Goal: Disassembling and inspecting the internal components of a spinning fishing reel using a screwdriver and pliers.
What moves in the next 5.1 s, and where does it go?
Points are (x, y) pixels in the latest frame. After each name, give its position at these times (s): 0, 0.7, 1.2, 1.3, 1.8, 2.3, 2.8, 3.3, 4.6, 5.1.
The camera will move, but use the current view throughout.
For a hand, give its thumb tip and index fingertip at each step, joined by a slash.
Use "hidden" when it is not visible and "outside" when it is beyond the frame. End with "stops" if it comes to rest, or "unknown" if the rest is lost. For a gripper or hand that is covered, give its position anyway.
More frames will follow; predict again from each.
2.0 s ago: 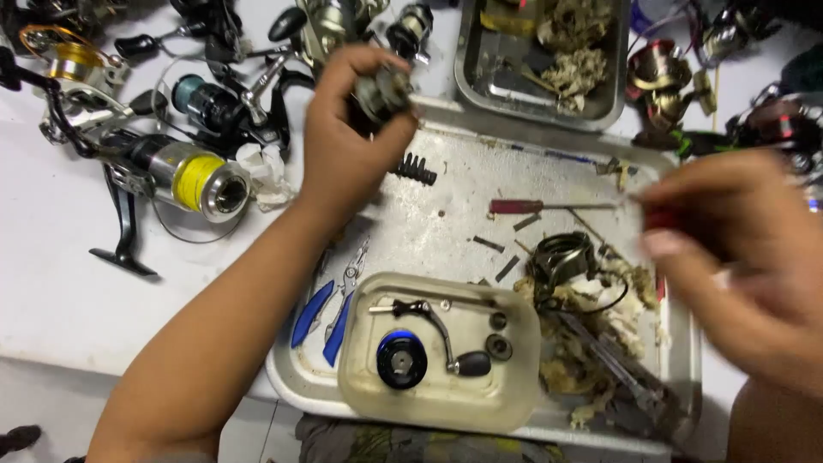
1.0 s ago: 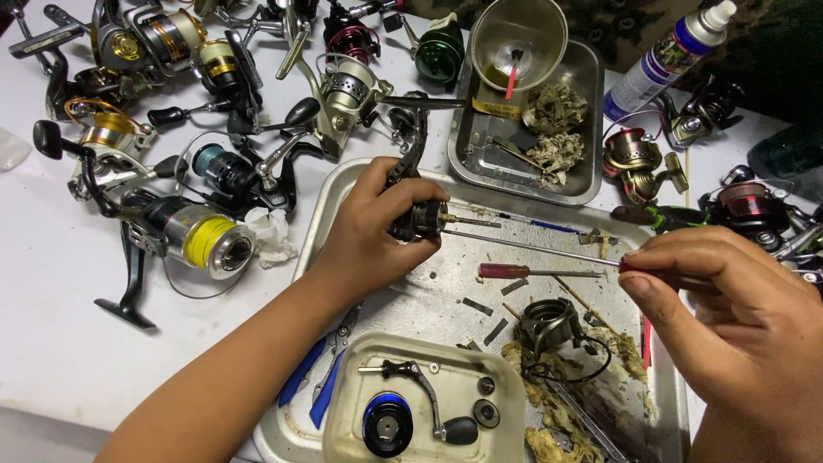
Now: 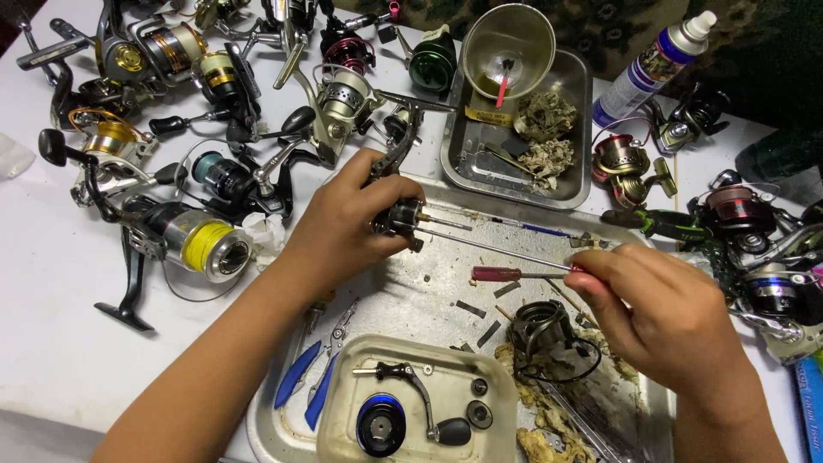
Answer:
dark spinning reel body: (396, 208) (403, 226) (403, 223) (400, 221) (393, 226) (396, 215) (407, 223) (409, 228) (421, 233) (420, 235)
long red-handled screwdriver: (540, 261) (538, 283) (527, 284) (529, 283) (529, 285) (539, 257) (546, 258) (554, 259) (558, 265) (556, 276)
left hand: (407, 239)/(416, 196) (406, 260)/(416, 214) (412, 220)/(415, 204) (408, 260)/(416, 208) (405, 268)/(409, 223) (404, 247)/(413, 204) (416, 259)/(426, 216) (422, 267)/(434, 224) stops
right hand: (568, 284)/(572, 268) (577, 304)/(568, 300) (570, 301)/(550, 325) (562, 314)/(573, 295) (555, 308)/(572, 286) (566, 279)/(569, 250) (575, 281)/(567, 255) (596, 278)/(586, 254) (579, 266)/(578, 260) (572, 275)/(568, 277)

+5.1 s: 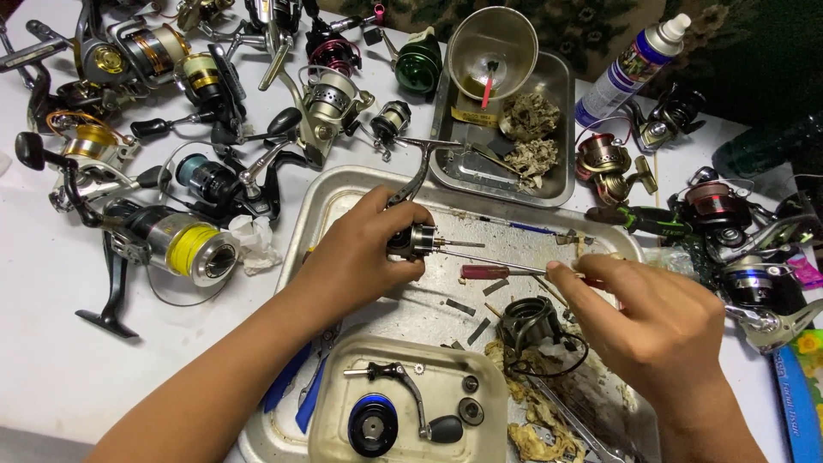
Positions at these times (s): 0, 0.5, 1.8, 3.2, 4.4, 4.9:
long red-handled screwdriver: (543, 271) (546, 271) (550, 261) (542, 261) (553, 251) (549, 254)
left hand: (418, 267)/(427, 225) (419, 265)/(428, 226) (413, 259)/(425, 221) (415, 258)/(423, 220) (412, 264)/(447, 223) (412, 265)/(438, 235)
right hand: (559, 270)/(555, 272) (584, 283)/(574, 265) (585, 280)/(587, 254) (584, 282)/(569, 250) (597, 269)/(583, 247) (592, 269)/(580, 247)

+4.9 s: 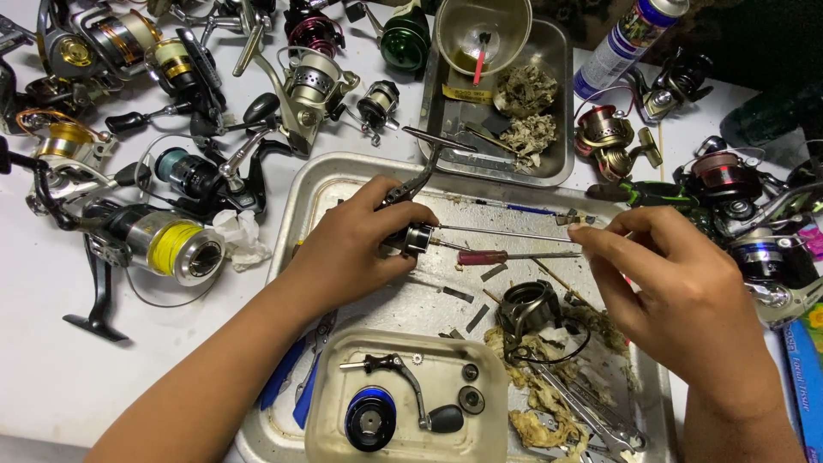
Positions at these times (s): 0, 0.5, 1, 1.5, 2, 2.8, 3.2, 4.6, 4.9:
dark spinning reel body: (406, 231) (405, 229) (404, 226) (402, 223) (405, 228) (403, 224) (406, 226) (393, 215) (397, 216)
left hand: (404, 255)/(430, 222) (406, 255)/(425, 219) (405, 255)/(426, 217) (403, 251)/(428, 210) (403, 252)/(429, 219) (404, 248)/(426, 213) (408, 252)/(430, 217) (406, 242)/(420, 203) (406, 245)/(423, 206)
right hand: (592, 252)/(579, 229) (601, 257)/(586, 232) (583, 258)/(571, 236) (568, 263)/(564, 240) (584, 260)/(584, 236) (585, 259)/(584, 232) (591, 249)/(606, 244) (566, 249)/(563, 213) (571, 247)/(573, 223)

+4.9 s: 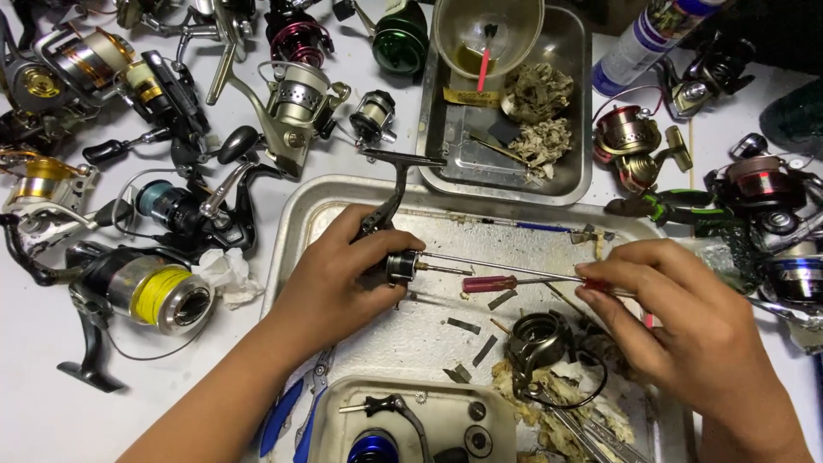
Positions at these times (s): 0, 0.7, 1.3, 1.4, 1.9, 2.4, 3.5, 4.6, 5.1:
dark spinning reel body: (390, 257) (393, 263) (402, 272) (402, 272) (397, 270) (396, 269) (400, 284) (399, 272) (403, 276)
long red-handled screwdriver: (547, 274) (552, 278) (548, 288) (547, 289) (553, 290) (547, 299) (531, 312) (550, 302) (542, 311)
left hand: (401, 287)/(418, 248) (406, 292)/(421, 251) (403, 297)/(428, 262) (403, 297)/(428, 262) (403, 297)/(429, 261) (413, 298)/(429, 261) (428, 320)/(437, 284) (418, 306)/(430, 265) (413, 308)/(436, 269)
right hand: (584, 297)/(587, 270) (589, 306)/(592, 276) (569, 305)/(571, 292) (571, 305)/(569, 294) (578, 305)/(572, 290) (570, 309)/(566, 300) (545, 322)/(542, 307) (584, 316)/(577, 305) (566, 326)/(557, 308)

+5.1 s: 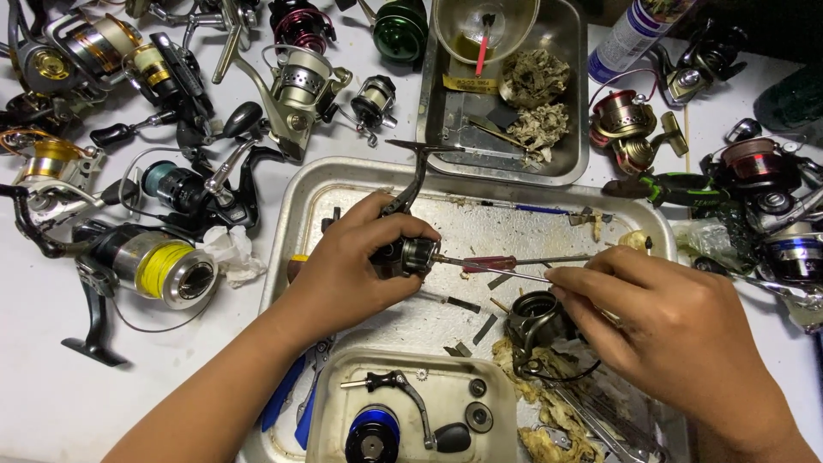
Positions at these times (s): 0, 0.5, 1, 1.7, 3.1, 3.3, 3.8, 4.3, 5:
dark spinning reel body: (404, 248) (404, 250) (406, 253) (391, 237) (391, 237) (384, 237) (383, 238) (379, 230) (379, 227)
long red-handled screwdriver: (540, 279) (543, 274) (540, 278) (522, 288) hidden hidden hidden hidden hidden
small round metal retaining plate: hidden hidden hidden hidden hidden (411, 246) (408, 248) (448, 242) (530, 233)
left hand: (414, 280)/(436, 240) (409, 277)/(432, 240) (409, 280)/(436, 244) (401, 264)/(420, 228) (407, 268)/(422, 221) (411, 265)/(420, 213) (408, 270)/(424, 211) (412, 264)/(421, 194) (413, 261)/(422, 194)
right hand: (564, 293)/(555, 276) (560, 280)/(566, 277) (561, 279)/(582, 291) (543, 299)/(539, 287) (447, 296)/(447, 231) (414, 276)/(405, 224) (415, 274)/(403, 234) (449, 261)/(441, 224) (540, 260)/(538, 215)

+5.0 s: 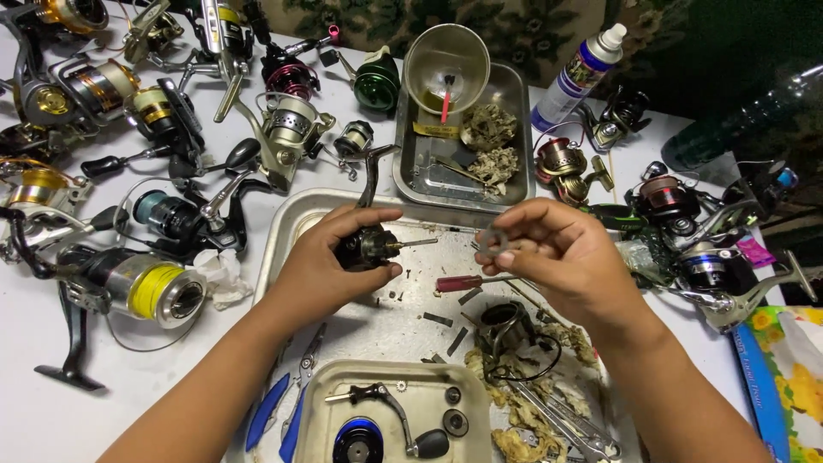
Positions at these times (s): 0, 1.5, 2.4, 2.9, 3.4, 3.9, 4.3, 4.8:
dark spinning reel body: (366, 242) (371, 257) (377, 270) (378, 273) (380, 274) (362, 249) (362, 250) (367, 255)
small round metal retaining plate: (492, 242) (393, 268) (393, 280) (393, 287) (395, 292) (373, 257) (375, 259) (381, 263)
left hand: (397, 271)/(402, 214) (405, 294)/(411, 230) (386, 308)/(409, 258) (382, 298)/(403, 267) (385, 302)/(407, 279) (361, 268)/(377, 239) (364, 269)/(380, 241) (370, 272)/(386, 244)
right hand: (502, 263)/(498, 228) (401, 282)/(393, 245) (401, 292)/(392, 262) (399, 297)/(389, 271) (424, 300)/(422, 248) (420, 300)/(425, 298) (414, 300)/(414, 302) (429, 289)/(427, 283)

